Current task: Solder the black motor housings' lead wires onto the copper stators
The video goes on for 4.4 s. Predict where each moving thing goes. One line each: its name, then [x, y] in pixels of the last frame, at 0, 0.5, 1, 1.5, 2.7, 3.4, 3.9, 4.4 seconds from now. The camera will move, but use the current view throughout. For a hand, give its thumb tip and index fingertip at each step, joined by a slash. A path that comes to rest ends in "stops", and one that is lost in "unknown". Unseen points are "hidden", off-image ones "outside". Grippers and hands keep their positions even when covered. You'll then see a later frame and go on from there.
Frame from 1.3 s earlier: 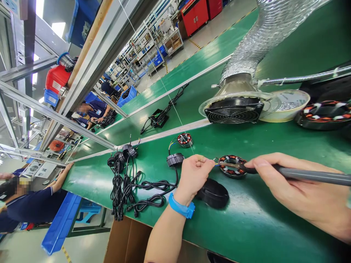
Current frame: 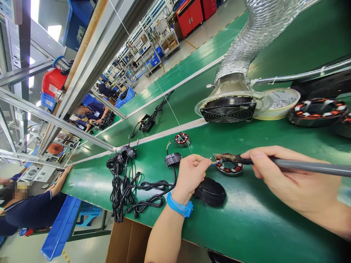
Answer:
grey soldering iron: [285, 164] [231, 168] [233, 170] [238, 172] [291, 197] hidden hidden [271, 179]
thin solder wire: [167, 101] [169, 107] [174, 112] [168, 110] [164, 99] stops
left hand: [218, 157]/[206, 165] [218, 156]/[206, 164] [226, 165]/[212, 171] [224, 163]/[212, 171] [220, 161]/[210, 170] [219, 161]/[210, 170] [218, 162]/[210, 171] [219, 159]/[209, 170]
right hand: [250, 150]/[242, 158] [216, 159]/[203, 152] [226, 167]/[207, 159] [224, 166]/[208, 159] [257, 177]/[248, 187] unknown

